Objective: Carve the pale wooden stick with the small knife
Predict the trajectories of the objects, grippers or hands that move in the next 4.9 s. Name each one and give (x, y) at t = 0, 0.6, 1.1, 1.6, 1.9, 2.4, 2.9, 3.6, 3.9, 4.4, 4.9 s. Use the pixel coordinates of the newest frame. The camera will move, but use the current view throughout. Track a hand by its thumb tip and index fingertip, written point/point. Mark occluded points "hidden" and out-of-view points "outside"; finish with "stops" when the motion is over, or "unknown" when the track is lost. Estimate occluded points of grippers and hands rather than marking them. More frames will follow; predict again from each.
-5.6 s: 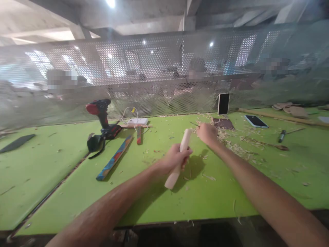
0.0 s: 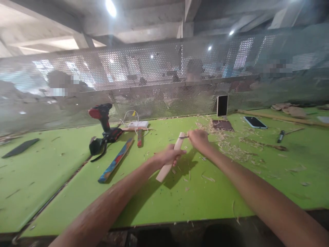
small carving knife: (187, 137) (192, 132) (186, 135) (186, 137) (188, 135) (188, 134) (187, 137) (185, 137) (185, 138) (187, 137) (187, 134)
left hand: (191, 150)/(179, 155) (192, 157)/(182, 155) (190, 149)/(180, 154) (188, 153)/(181, 155) (189, 157)/(182, 155) (189, 151)/(181, 152) (188, 154)/(181, 153) (185, 153)/(181, 151) (187, 154)/(181, 153) (186, 155)/(181, 153) (185, 152)/(181, 151)
right hand: (192, 135)/(190, 141) (198, 134)/(197, 137) (188, 134)/(187, 139) (191, 136)/(189, 141) (194, 136)/(192, 140) (189, 134)/(188, 139) (192, 135)/(190, 140) (188, 136)/(187, 140) (190, 136)/(188, 141) (193, 137)/(191, 142) (190, 134)/(189, 138)

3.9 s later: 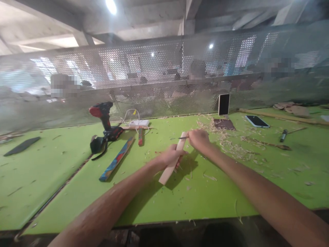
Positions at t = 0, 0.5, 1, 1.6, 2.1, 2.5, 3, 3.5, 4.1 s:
pale wooden stick: (174, 158) (174, 158) (173, 156) (175, 158) (177, 159) (175, 156) (177, 159) (174, 157) (182, 163)
small carving knife: (186, 137) (188, 136) (188, 133) (187, 137) (199, 128) (184, 139) (193, 131) (182, 139) (192, 132)
left hand: (188, 153)/(183, 152) (187, 154)/(182, 152) (186, 151)/(182, 150) (186, 153)/(182, 151) (189, 155)/(185, 152) (185, 151)/(182, 150) (189, 154)/(183, 152) (186, 149)/(183, 150) (192, 159)/(190, 158)
right hand: (191, 135)/(189, 140) (194, 136)/(192, 140) (191, 133)/(190, 137) (191, 136)/(190, 140) (198, 130)/(198, 135) (188, 138)/(189, 142) (197, 133)/(196, 137) (185, 139)/(185, 143) (195, 134)/(193, 138)

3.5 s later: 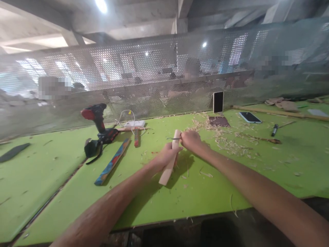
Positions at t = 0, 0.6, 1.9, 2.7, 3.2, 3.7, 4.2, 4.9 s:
pale wooden stick: (171, 157) (179, 162) (167, 155) (168, 150) (172, 152) (168, 150) (169, 150) (170, 148)
small carving knife: (178, 139) (188, 131) (179, 138) (179, 136) (193, 124) (179, 132) (191, 125) (196, 124)
left hand: (183, 148)/(180, 150) (189, 158)/(186, 156) (180, 153)/(176, 149) (179, 143)/(176, 144) (181, 148)/(178, 147) (177, 145)/(175, 144) (180, 145)/(178, 143) (180, 146)/(179, 143)
right hand: (181, 138)/(181, 142) (191, 133)/(189, 137) (186, 135)/(185, 139) (183, 134)/(183, 139) (197, 126)/(197, 129) (183, 132)/(184, 136) (193, 127)/(194, 131) (196, 126)/(197, 130)

